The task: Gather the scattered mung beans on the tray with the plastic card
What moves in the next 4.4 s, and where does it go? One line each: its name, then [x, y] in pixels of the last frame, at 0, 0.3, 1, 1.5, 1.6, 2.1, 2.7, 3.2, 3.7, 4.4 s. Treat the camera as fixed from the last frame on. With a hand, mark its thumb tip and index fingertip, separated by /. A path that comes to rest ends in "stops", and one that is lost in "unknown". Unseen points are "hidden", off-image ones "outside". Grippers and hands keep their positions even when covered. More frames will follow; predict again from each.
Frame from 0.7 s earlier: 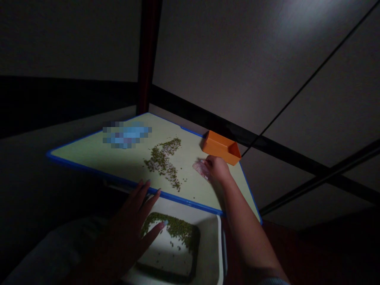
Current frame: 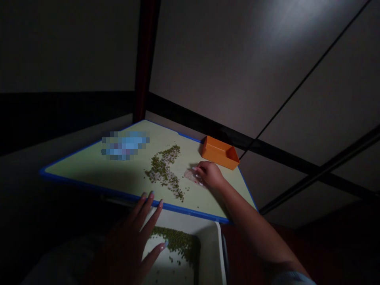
translucent pink plastic card: [193, 176] [188, 171] [191, 179] [199, 174] [199, 178] [194, 174] [189, 179] [194, 186] [194, 181] [192, 187]
right hand: [195, 169]/[197, 173] [190, 165]/[193, 167] [189, 172]/[193, 175] [201, 166]/[201, 169] [200, 170]/[201, 173] [195, 169]/[196, 169] [188, 174]/[190, 174] [190, 178]/[192, 181] [192, 173]/[194, 178] [190, 178]/[191, 182]

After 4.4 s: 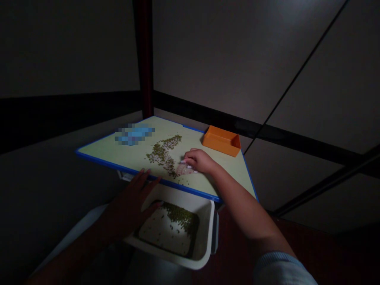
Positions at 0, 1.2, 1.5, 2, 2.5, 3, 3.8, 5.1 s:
translucent pink plastic card: [186, 169] [190, 181] [190, 181] [188, 175] [196, 167] [197, 160] [195, 166] [203, 170]
right hand: [183, 161]/[185, 165] [187, 173]/[192, 176] [186, 173]/[191, 175] [185, 166]/[190, 170] [195, 158]/[199, 162] [199, 152]/[201, 155] [194, 156]/[198, 160] [202, 162]/[205, 165]

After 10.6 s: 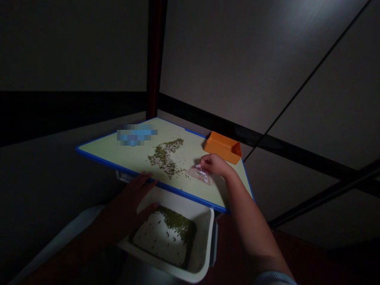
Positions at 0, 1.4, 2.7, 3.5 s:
translucent pink plastic card: [199, 175] [198, 176] [193, 168] [200, 165]
right hand: [198, 167]/[204, 169] [196, 167]/[202, 171] [194, 160]/[196, 162] [202, 157]/[204, 160]

